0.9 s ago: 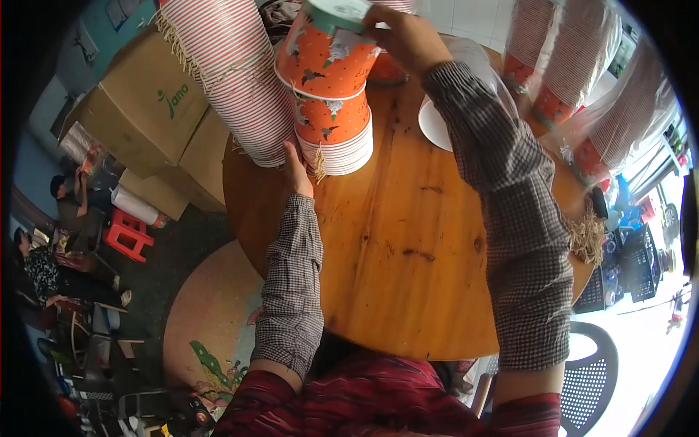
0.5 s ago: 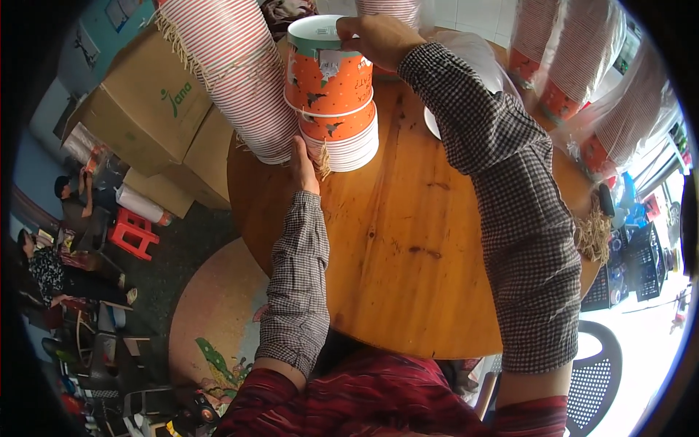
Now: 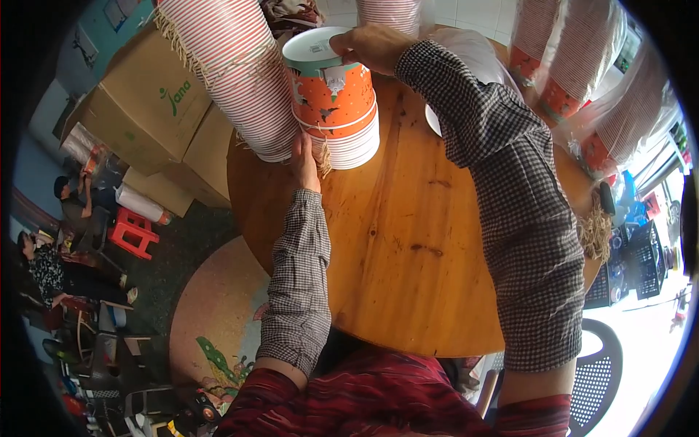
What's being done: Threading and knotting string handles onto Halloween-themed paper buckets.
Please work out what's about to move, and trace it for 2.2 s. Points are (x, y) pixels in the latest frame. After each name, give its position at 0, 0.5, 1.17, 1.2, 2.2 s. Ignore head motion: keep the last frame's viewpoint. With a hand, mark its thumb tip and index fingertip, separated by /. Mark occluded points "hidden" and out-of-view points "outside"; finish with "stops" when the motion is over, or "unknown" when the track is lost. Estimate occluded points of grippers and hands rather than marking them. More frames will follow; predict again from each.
left hand: (301, 133)/(300, 128) (304, 134)/(303, 127) (305, 148)/(299, 141) (298, 149)/(293, 144) (318, 145)/(316, 142)
right hand: (344, 55)/(344, 52) (343, 66)/(342, 62) (374, 112)/(373, 85) (382, 130)/(384, 104) (495, 190)/(496, 187)

